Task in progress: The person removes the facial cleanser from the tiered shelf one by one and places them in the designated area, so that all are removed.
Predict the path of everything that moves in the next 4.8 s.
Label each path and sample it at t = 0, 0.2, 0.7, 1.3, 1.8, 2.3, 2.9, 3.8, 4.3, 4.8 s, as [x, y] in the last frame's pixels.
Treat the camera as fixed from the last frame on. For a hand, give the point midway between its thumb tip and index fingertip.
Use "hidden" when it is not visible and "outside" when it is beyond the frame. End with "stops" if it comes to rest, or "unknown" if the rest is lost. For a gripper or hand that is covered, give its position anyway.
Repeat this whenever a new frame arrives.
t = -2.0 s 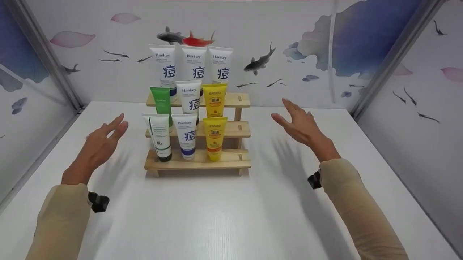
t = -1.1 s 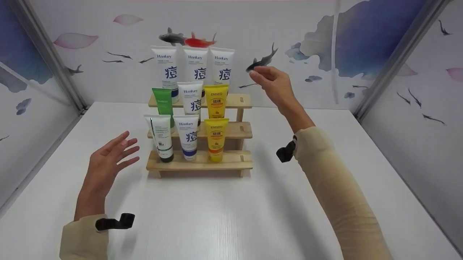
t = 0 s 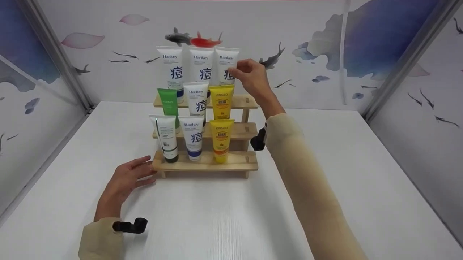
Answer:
white and blue cleanser tube: [226, 70] [229, 70] [270, 73] [279, 108] [272, 127] [273, 135] [272, 138] stops
right hand: [235, 69] [238, 68] [276, 68] [286, 98] [280, 116] [282, 125] [281, 129] [273, 76] [239, 58] [217, 65]

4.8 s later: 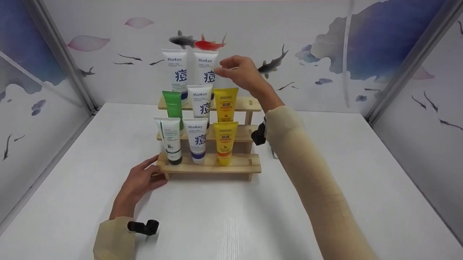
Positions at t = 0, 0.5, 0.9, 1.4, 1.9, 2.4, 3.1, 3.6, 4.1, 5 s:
white and blue cleanser tube: [205, 72] [205, 72] [207, 73] [241, 61] [275, 72] [294, 94] [294, 127] [292, 139] [292, 141] [293, 144]
right hand: [221, 68] [214, 68] [216, 68] [248, 53] [282, 64] [301, 85] [301, 116] [300, 128] [300, 132] [294, 106]

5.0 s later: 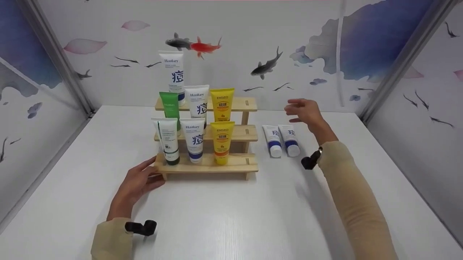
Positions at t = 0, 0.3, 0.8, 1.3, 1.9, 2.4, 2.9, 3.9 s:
white and blue cleanser tube: [173, 76] [173, 76] [173, 76] [173, 76] [173, 76] [174, 76] [174, 76] [219, 61]
right hand: [290, 106] [279, 84] [247, 55] [209, 52] [188, 60] [181, 66] [181, 68] [227, 50]

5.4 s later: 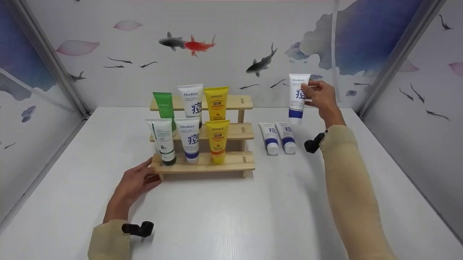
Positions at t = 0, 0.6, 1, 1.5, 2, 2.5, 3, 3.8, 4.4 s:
white and blue cleanser tube: [297, 97] [301, 128] [302, 136] [300, 139] [299, 136] stops
right hand: [306, 86] [309, 114] [309, 124] [308, 133] [308, 134] [300, 107] [270, 89] [234, 97] [224, 102]

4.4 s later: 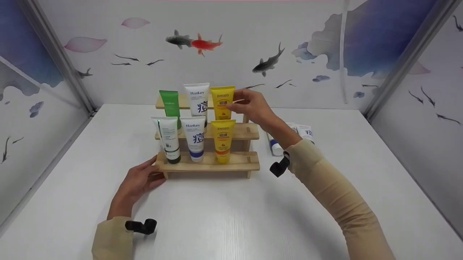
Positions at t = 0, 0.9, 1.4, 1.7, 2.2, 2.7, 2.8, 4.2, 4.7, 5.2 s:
yellow cleanser tube: [223, 104] [242, 103] [274, 99] [292, 102] [314, 109] [325, 122] [324, 124] [323, 143] stops
right hand: [230, 101] [247, 95] [279, 89] [298, 92] [322, 99] [331, 112] [331, 114] [329, 136] [332, 129] [313, 94]

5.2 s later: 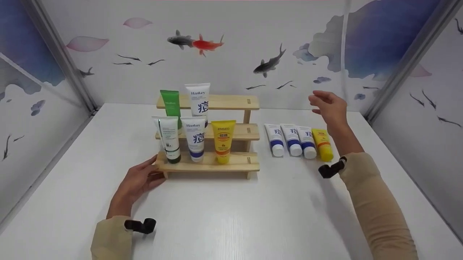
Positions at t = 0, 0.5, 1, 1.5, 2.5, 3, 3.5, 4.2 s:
white and blue cleanser tube: [199, 104] [199, 104] [199, 104] [199, 104] [200, 105] [220, 89] [259, 81] [309, 95]
right hand: [314, 95] [281, 85] [243, 83] [217, 90] [206, 102] [227, 84] [265, 75] [315, 86]

